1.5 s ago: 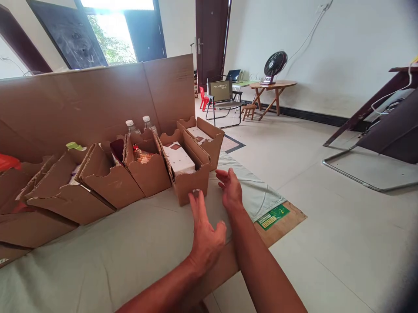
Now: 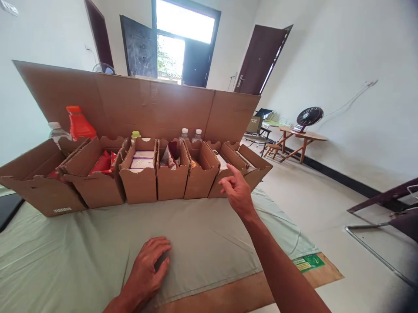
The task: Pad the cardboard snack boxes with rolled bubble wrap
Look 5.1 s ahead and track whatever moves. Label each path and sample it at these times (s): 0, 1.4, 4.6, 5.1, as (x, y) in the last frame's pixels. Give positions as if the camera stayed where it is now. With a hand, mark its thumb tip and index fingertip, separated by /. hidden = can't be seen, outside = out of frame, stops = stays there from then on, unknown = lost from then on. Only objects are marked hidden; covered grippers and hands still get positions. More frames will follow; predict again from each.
cardboard box with red and yellow snack bag: (201, 170) (185, 232) (166, 202) (166, 202)
bubble wrap strip: hidden hidden (0, 260) (95, 282)
left hand: (165, 256)/(172, 251) (172, 306)/(149, 253) outside/(20, 293) (95, 295)/(103, 261)
right hand: (223, 180)/(224, 168) (215, 223)/(208, 205) (197, 236)/(197, 232) (198, 236)/(196, 222)

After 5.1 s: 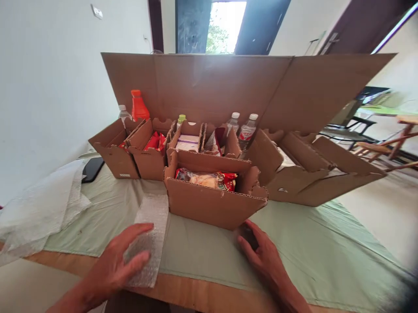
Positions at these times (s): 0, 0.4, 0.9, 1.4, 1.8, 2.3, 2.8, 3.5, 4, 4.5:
cardboard box with red and yellow snack bag: (212, 191) (223, 191) (225, 187) stops
bubble wrap strip: (148, 239) (151, 229) (151, 236) (144, 233) (150, 242) (150, 241) (151, 251) (153, 257) (143, 272) (195, 276)
left hand: (147, 249)/(154, 226) (188, 225)/(182, 193) (133, 253)/(142, 235) (124, 283)/(133, 258) (129, 269)/(135, 265) (131, 262)/(137, 244) (130, 275)/(139, 267) (137, 264)/(144, 255) (137, 287)/(146, 276) (185, 269)/(189, 233)
right hand: (241, 235)/(239, 220) (250, 225)/(243, 213) (241, 261)/(236, 244) (159, 264)/(147, 263) (167, 276)/(167, 249) (163, 282)/(151, 273) (163, 265)/(154, 261) (169, 271)/(157, 259) (165, 277)/(155, 272) (220, 287)/(214, 284)

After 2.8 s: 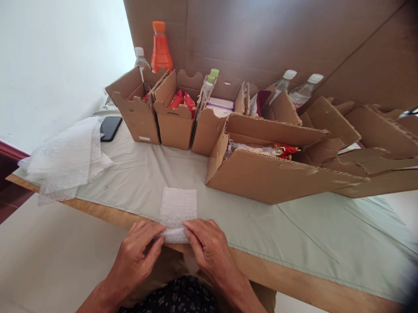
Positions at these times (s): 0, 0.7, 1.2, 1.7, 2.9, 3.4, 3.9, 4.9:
cardboard box with red and yellow snack bag: (271, 163) (271, 163) (271, 163) (271, 163) (272, 176) (277, 164) (290, 166) (351, 228)
bubble wrap strip: (178, 217) (180, 222) (171, 234) (229, 248) hidden (303, 180) (303, 180) hidden
left hand: (160, 236)/(169, 230) (166, 227)/(172, 220) (166, 246)/(172, 236) (228, 245)/(234, 210) (236, 194)/(255, 193) (221, 188)/(220, 158) (246, 195)/(233, 160) (281, 196)/(272, 167)
right hand: (193, 232)/(182, 227) (198, 238)/(187, 226) (196, 243)/(186, 237) (265, 266)/(254, 260) (298, 177)/(293, 183) outside/(416, 192) (358, 212)/(347, 201) (374, 292)/outside

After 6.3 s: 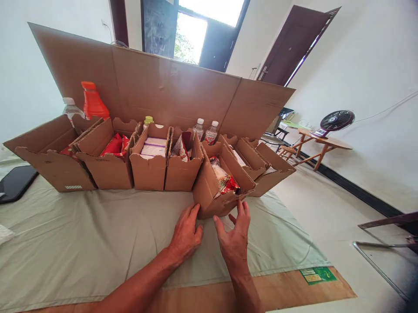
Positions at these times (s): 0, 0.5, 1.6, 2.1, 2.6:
cardboard box with red and yellow snack bag: (221, 181) (217, 172) (217, 158) stops
cardboard box with maroon and white packet: (183, 160) (183, 160) (184, 159) (224, 239) (199, 215)
left hand: (198, 226)/(199, 205) (197, 228)/(199, 207) (185, 211)/(190, 206) (153, 239)/(142, 212) (163, 250)/(150, 220)
right hand: (218, 217)/(237, 202) (207, 209)/(209, 189) (191, 168)/(187, 166) (286, 277)/(285, 253) (228, 248)/(226, 238)

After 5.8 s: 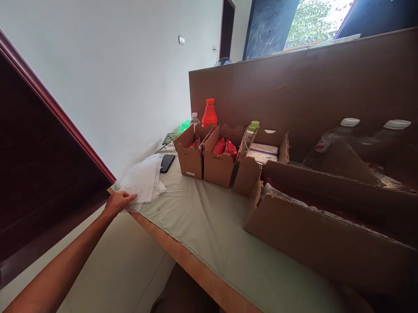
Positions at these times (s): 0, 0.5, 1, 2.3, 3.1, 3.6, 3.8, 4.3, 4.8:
bubble wrap strip: (142, 180) (147, 179) (208, 257) (203, 244) (202, 246) (205, 245) (204, 237) (200, 241) (218, 278)
left hand: (133, 193)/(130, 193) (149, 182)/(152, 181) (201, 299)/(218, 297) (191, 284)/(200, 282) (190, 271)/(197, 263) (192, 268)/(199, 262) (195, 244)/(197, 240) (192, 269)/(197, 252) (208, 275)/(214, 264)

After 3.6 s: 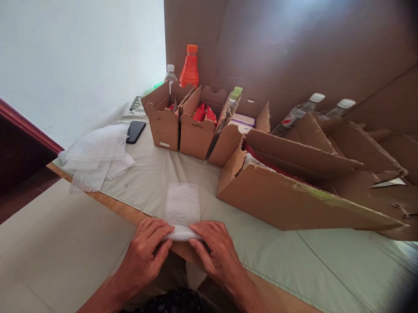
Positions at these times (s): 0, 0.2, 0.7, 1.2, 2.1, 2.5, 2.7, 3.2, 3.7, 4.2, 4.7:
cardboard box with maroon and white packet: (297, 184) (297, 184) (297, 184) (297, 184) (302, 190) (299, 189) (299, 188) (298, 188) (292, 190) (315, 189) (281, 222)
bubble wrap strip: (182, 216) (180, 208) (177, 213) (195, 246) outside (296, 164) (285, 169) (285, 168) (331, 166) stops
left hand: (167, 238)/(175, 232) (171, 215)/(173, 211) (168, 242)/(173, 223) (185, 245)/(190, 232) (268, 186)/(281, 184) (264, 186)/(281, 186) (266, 185)/(282, 185) (273, 183)/(284, 179) (238, 189)/(231, 160) (254, 214)/(239, 175) (226, 233)/(214, 194)
right hand: (195, 238)/(188, 227) (197, 235)/(189, 219) (190, 229)/(180, 220) (206, 268)/(208, 226) outside (300, 174)/(298, 177) (301, 181)/(294, 184) (306, 187)/(288, 185) outside/(414, 218) (400, 264)/(391, 233) (346, 294)/(363, 259)

